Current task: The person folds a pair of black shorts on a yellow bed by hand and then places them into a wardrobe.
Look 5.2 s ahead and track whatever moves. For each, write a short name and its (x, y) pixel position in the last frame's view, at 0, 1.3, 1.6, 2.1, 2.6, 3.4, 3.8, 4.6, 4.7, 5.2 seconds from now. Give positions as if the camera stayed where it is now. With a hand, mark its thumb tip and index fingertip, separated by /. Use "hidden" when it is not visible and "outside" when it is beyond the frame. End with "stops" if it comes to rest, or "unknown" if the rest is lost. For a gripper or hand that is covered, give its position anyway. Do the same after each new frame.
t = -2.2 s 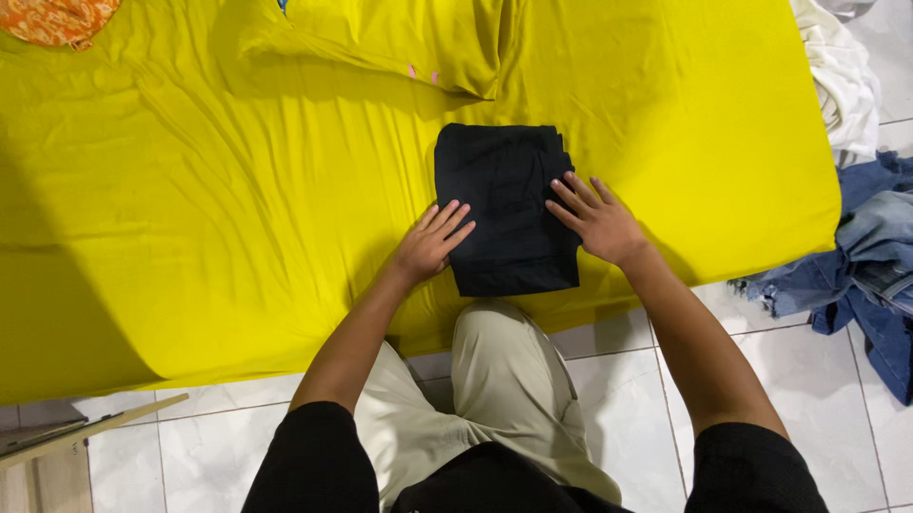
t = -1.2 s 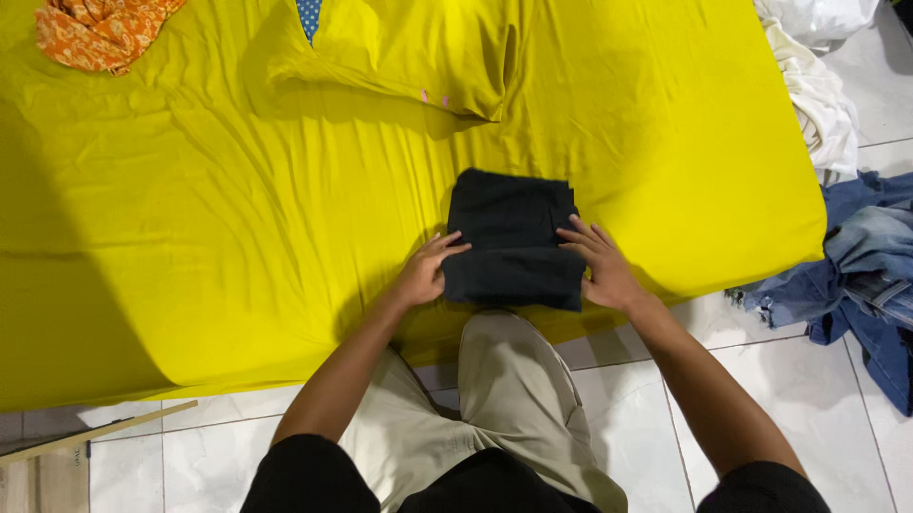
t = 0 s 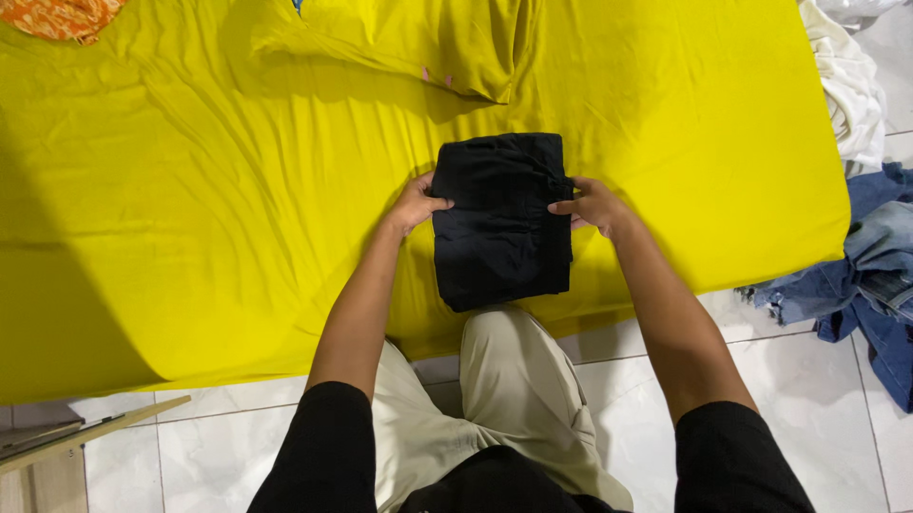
black shorts: (502, 219) (506, 267) (501, 267) (505, 264) (508, 263) (424, 254) (430, 263) (428, 271) (429, 267) (424, 272)
left hand: (451, 207)/(451, 185) (438, 266)/(450, 266) (494, 308)/(481, 250) (506, 266)/(489, 231) (506, 256)/(474, 226) (419, 303)/(405, 290) (407, 300)/(409, 296) (431, 278)/(424, 236) (432, 272)/(426, 232) (432, 271)/(414, 222)
right hand: (552, 208)/(563, 189) (573, 299)/(546, 280) (513, 289)/(515, 244) (523, 292)/(518, 240) (517, 272)/(527, 224) (467, 277)/(478, 275) (468, 306)/(476, 301) (416, 282)/(427, 241) (417, 280)/(428, 241) (411, 266)/(418, 223)

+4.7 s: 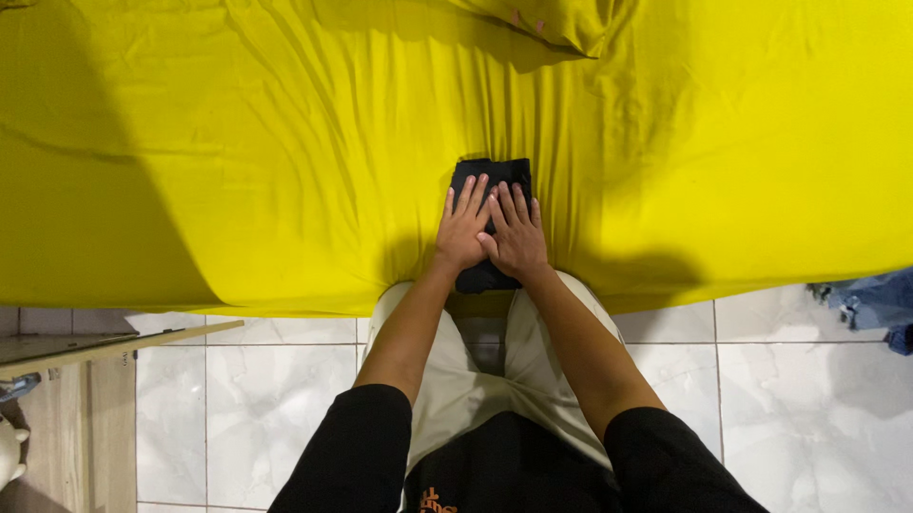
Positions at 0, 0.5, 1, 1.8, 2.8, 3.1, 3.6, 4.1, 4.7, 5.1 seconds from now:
black shorts: (491, 222) (488, 226) (489, 223) (489, 222) (488, 232) (490, 235) (492, 207) (489, 213) (498, 207) (490, 204)
left hand: (494, 228)/(493, 187) (495, 226)/(484, 173) (490, 225)/(481, 173) (455, 290)/(490, 256) (438, 287)/(480, 267) (446, 259)/(481, 245) (466, 229)/(469, 222) (467, 217)/(462, 230) (467, 190)/(451, 187) (448, 188)/(451, 192)
right hand: (477, 235)/(493, 196) (477, 217)/(487, 175) (479, 229)/(488, 188) (508, 275)/(500, 239) (530, 265)/(503, 251) (528, 265)/(507, 248) (527, 222)/(522, 222) (522, 208)/(526, 212) (539, 203)/(549, 188) (466, 224)/(468, 185)

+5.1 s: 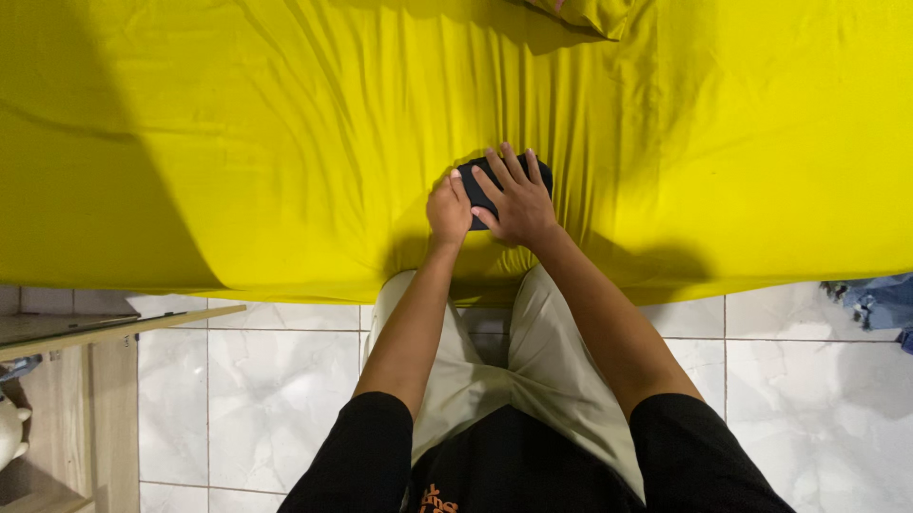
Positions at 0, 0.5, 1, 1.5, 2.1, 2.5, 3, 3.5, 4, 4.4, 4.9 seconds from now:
black shorts: (502, 191) (504, 180) (500, 188) (503, 235) (527, 331) (524, 332) (518, 385) (553, 419) (552, 390) (561, 336) (537, 277)
left hand: (459, 173)/(461, 177) (502, 204)/(481, 151) (492, 236)/(483, 151) (499, 203)/(501, 212) (531, 298)/(567, 342) (477, 314)/(558, 360) (440, 364)/(557, 365) (509, 372)/(589, 453) (532, 347)/(567, 417) (529, 302)/(585, 323) (479, 291)/(524, 259)
right hand: (476, 211)/(480, 170) (480, 200)/(478, 157) (506, 236)/(513, 168) (542, 230)/(519, 207) (560, 313)/(535, 296) (582, 284)/(584, 266) (573, 324)/(562, 331) (554, 337)/(565, 331) (624, 310)/(563, 305) (642, 262)/(596, 268) (520, 353)/(563, 317)

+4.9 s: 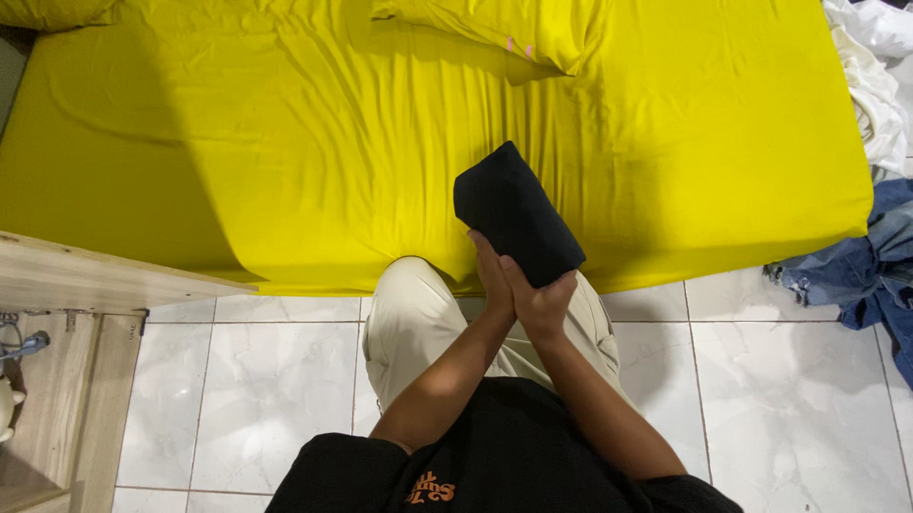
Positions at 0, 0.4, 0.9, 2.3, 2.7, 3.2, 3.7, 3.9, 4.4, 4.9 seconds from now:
black shorts: (515, 212) (520, 206) (514, 211) (531, 259) (540, 228) (536, 230) (508, 171) (493, 128) (485, 121) (483, 132)
left hand: (469, 234)/(505, 216) (470, 205)/(506, 189) (461, 201)/(457, 199) (493, 276)/(489, 250) (490, 248)/(504, 225) (494, 233)/(506, 228) (476, 182)/(481, 184) (463, 139)/(469, 147) (457, 125)/(450, 144) (461, 135)/(460, 144)
right hand: (502, 258)/(536, 232) (517, 246)/(551, 221) (521, 246)/(523, 218) (545, 279)/(557, 253) (554, 251)/(565, 228) (545, 251)/(553, 236) (524, 176)/(528, 163) (508, 125)/(511, 121) (499, 118)/(504, 121) (497, 128)/(501, 127)

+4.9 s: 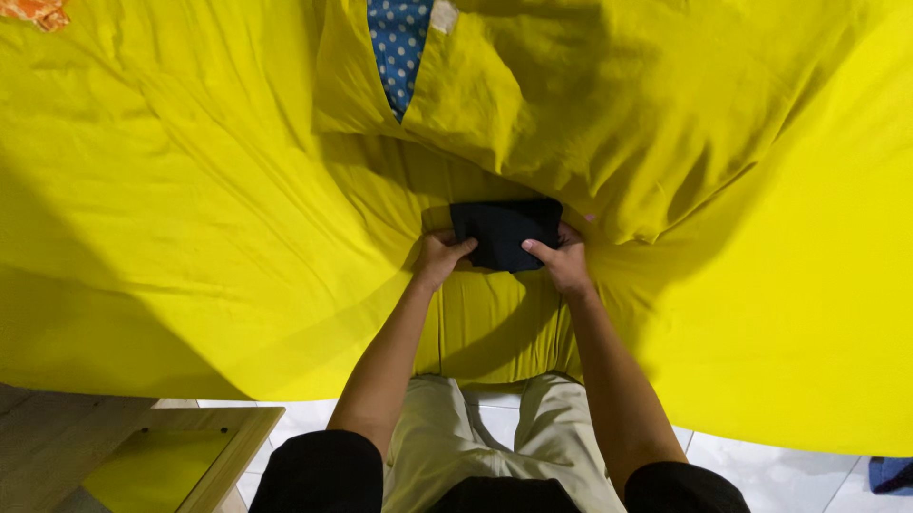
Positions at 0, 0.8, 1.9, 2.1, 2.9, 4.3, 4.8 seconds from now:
black shorts: (506, 234) (513, 394) outside outside outside outside outside
left hand: (476, 243)/(475, 238) (473, 404)/(525, 369) outside outside outside outside outside
right hand: (527, 243)/(532, 225) (519, 436)/(553, 419) outside outside outside outside outside

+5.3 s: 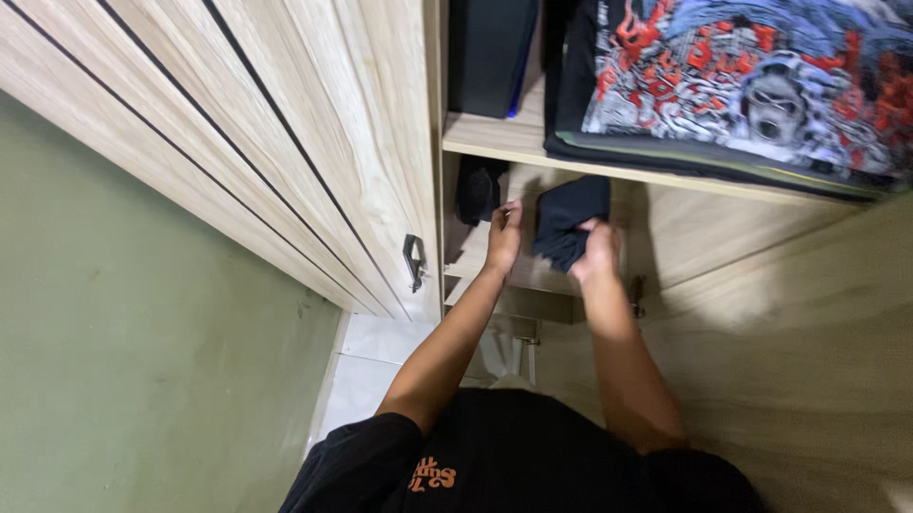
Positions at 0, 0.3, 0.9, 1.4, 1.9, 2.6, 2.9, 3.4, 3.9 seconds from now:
black shorts: (571, 219) hidden hidden hidden hidden hidden (513, 145) (509, 128) (509, 126)
left hand: (517, 204)/(517, 206) (512, 201)/(497, 194) (508, 204)/(500, 200) (508, 180)/(513, 182) (527, 174)/(511, 159) (519, 173)/(504, 167) (521, 175)/(500, 158) (513, 178)/(499, 158) (513, 178)/(499, 154)
right hand: (590, 223)/(577, 216) (547, 150)/(546, 144) (527, 104)/(527, 99) (540, 114)/(540, 110) (538, 129)/(537, 125) (543, 136)/(541, 134) (534, 131)/(532, 128) (521, 125)/(523, 105) (526, 116)/(528, 106)

